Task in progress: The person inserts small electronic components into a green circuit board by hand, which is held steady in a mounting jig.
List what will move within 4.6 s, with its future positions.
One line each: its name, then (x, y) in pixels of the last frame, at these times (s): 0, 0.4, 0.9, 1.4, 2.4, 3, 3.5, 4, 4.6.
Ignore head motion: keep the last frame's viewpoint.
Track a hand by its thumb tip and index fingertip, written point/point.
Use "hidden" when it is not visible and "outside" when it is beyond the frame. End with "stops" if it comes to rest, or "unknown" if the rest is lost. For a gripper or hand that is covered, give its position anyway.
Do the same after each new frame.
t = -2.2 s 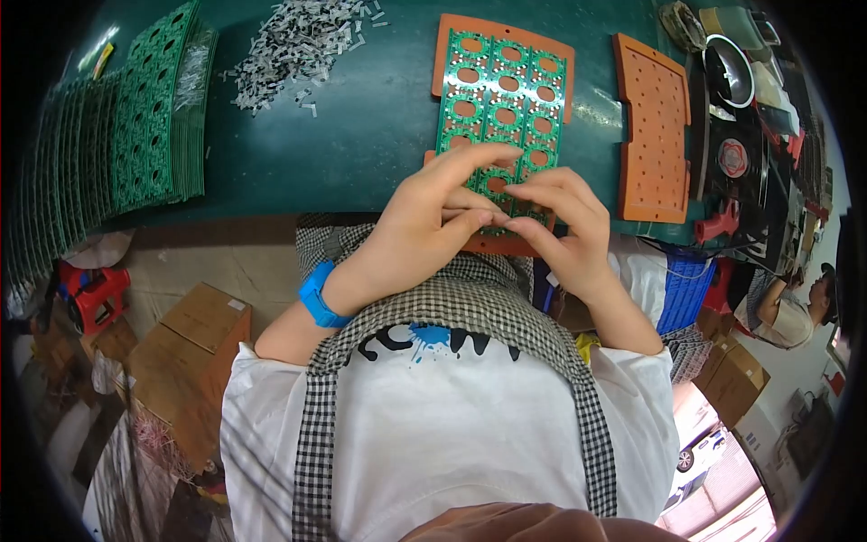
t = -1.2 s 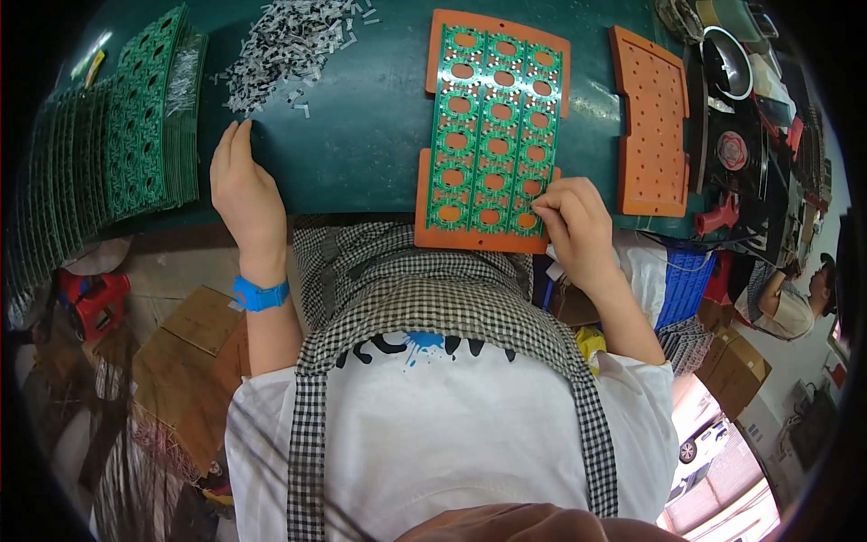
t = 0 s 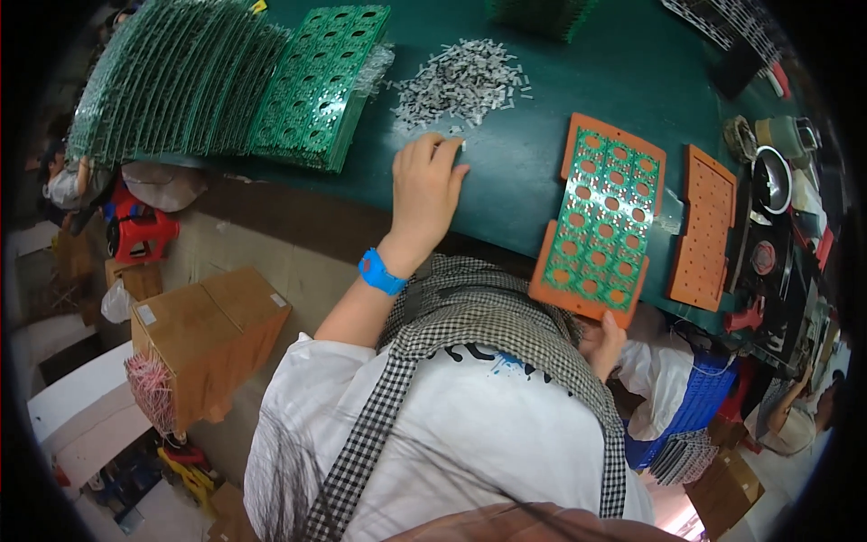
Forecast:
orange jig with green circuit board: (607, 220) (666, 176) (585, 200) (574, 195) stops
left hand: (462, 168)/(456, 140) (466, 152)/(460, 143) (494, 146)/(493, 140) (511, 156)/(512, 116) (495, 134)/(500, 119) (519, 151)/(528, 143) (514, 147)/(524, 140) (517, 155)/(526, 139) (548, 175)/(548, 147)
right hand: (608, 307)/(598, 291) (746, 194)/(734, 186) (594, 104)/(590, 105) (581, 133)/(582, 131) (583, 136)/(583, 119) (589, 144)/(590, 139) (585, 147)/(589, 142) (584, 148)/(587, 142) (570, 183)/(569, 168)

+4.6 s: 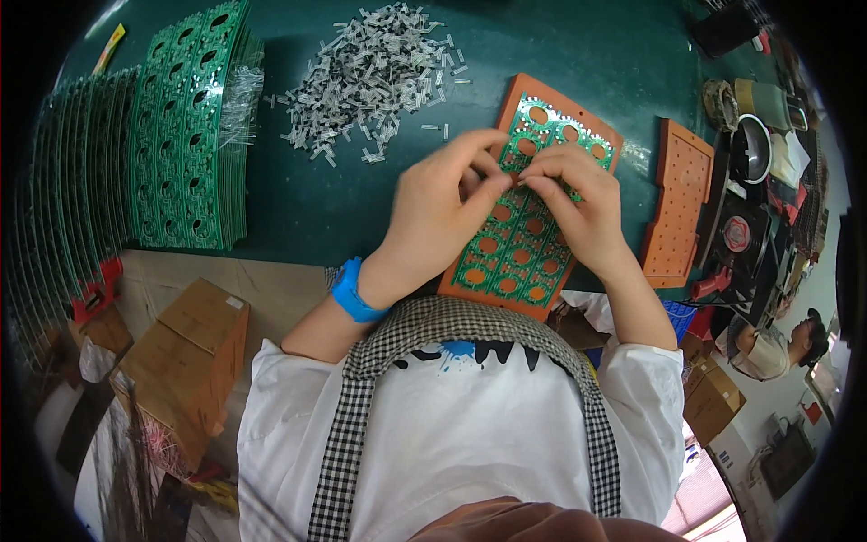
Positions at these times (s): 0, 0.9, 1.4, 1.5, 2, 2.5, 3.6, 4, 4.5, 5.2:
left hand: (501, 184)/(498, 146) (455, 153)/(461, 137) (461, 171)/(463, 152) (462, 170)/(463, 145) (497, 191)/(503, 166) (440, 123)/(435, 119) (402, 147)/(388, 139) (418, 163)/(407, 158) (416, 182)/(418, 161) (447, 226)/(460, 197)
right hand: (528, 191)/(527, 173) (532, 167)/(531, 149) (530, 168)/(532, 154) (532, 170)/(532, 158) (521, 204)/(523, 191) (521, 202)/(524, 196) (511, 232)/(517, 230) stops

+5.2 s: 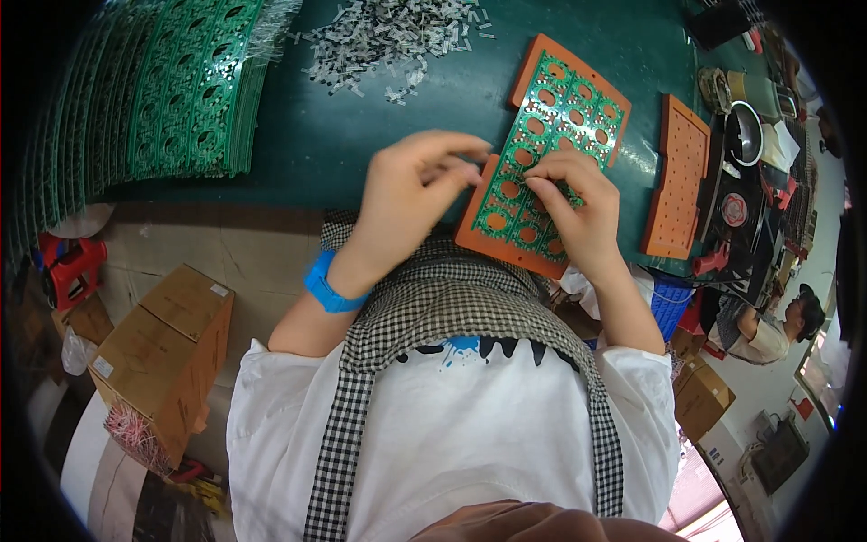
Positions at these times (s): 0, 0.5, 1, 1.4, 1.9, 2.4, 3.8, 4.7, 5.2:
left hand: (466, 171)/(480, 142) (501, 200)/(503, 148) (453, 165)/(459, 128) (456, 171)/(462, 131) (460, 171)/(462, 136) (483, 200)/(497, 151) (492, 219)/(518, 179) (454, 179)/(462, 170) (458, 186)/(462, 169)
right hand: (530, 184)/(536, 173) (514, 205)/(515, 188) (530, 182)/(535, 176) (526, 180)/(533, 175) (525, 180)/(533, 177) (509, 209)/(511, 185) (509, 224)/(512, 212) (511, 209)/(520, 204) (512, 207)/(518, 203)

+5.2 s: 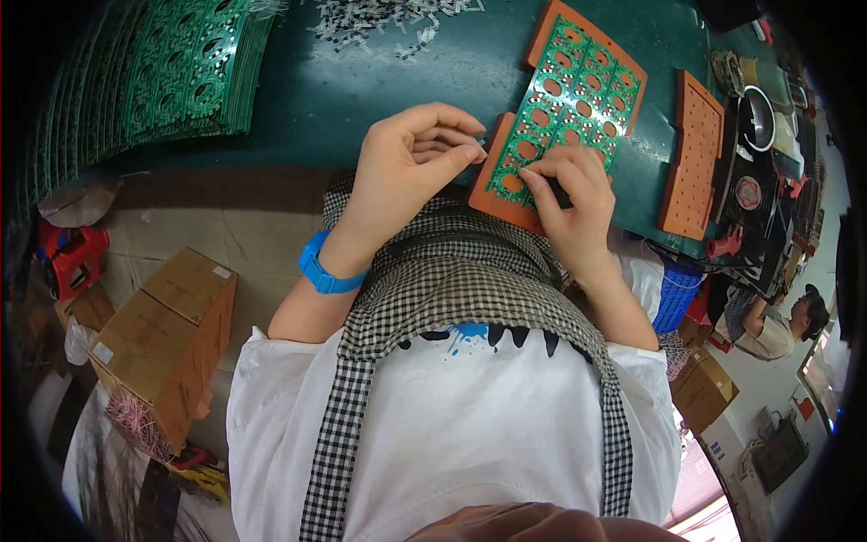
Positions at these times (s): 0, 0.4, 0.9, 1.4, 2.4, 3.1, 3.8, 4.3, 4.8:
left hand: (472, 147)/(476, 130) (504, 191)/(516, 134) (405, 57)/(388, 40) (404, 58)/(408, 46) (411, 61)/(395, 38) (437, 66)/(432, 52) (510, 114)/(521, 84) (494, 108)/(502, 80) (519, 127)/(528, 99)
right hand: (528, 174)/(535, 169) (527, 197)/(534, 171) (561, 195)/(563, 186) (557, 193)/(562, 186) (576, 167)/(577, 158) (569, 168)/(573, 158) (593, 136)/(598, 129) (584, 131)/(590, 130) (580, 142)/(587, 136)

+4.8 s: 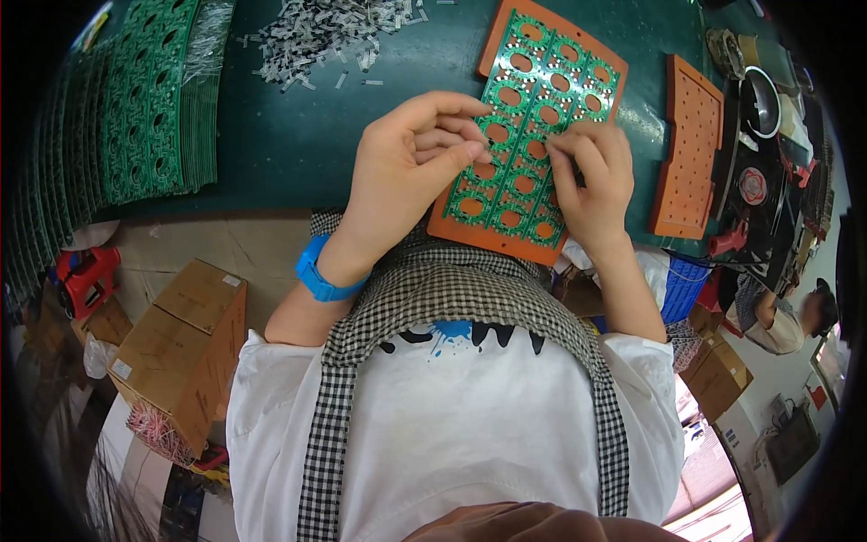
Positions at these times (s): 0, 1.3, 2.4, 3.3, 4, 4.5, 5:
left hand: (475, 145)/(483, 111) (402, 84)/(402, 74) (438, 84)/(409, 46) (455, 89)/(453, 52) (470, 97)/(477, 70) (479, 102)/(485, 86) (497, 113)/(503, 97)
right hand: (553, 147)/(560, 140) (566, 106)/(575, 102) (585, 82)/(587, 78) (549, 106)/(555, 76) (586, 46)/(589, 43) (581, 45)/(587, 43) (579, 58)/(584, 45)

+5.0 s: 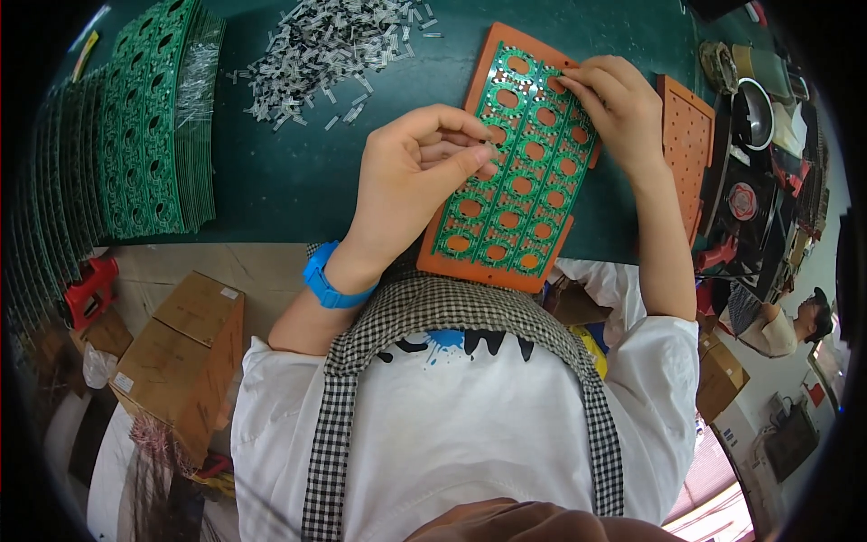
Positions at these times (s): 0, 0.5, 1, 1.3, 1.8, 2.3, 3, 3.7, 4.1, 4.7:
left hand: (483, 151)/(489, 133) (504, 161)/(506, 141) (494, 149)/(499, 132) (494, 152)/(501, 117) (508, 199)/(528, 138) (351, 114)/(339, 101) (448, 154)/(452, 112) (502, 219)/(518, 182) (486, 178)/(496, 151) (496, 211)/(533, 150)
right hand: (567, 84)/(573, 70) (585, 110)/(584, 104) unknown

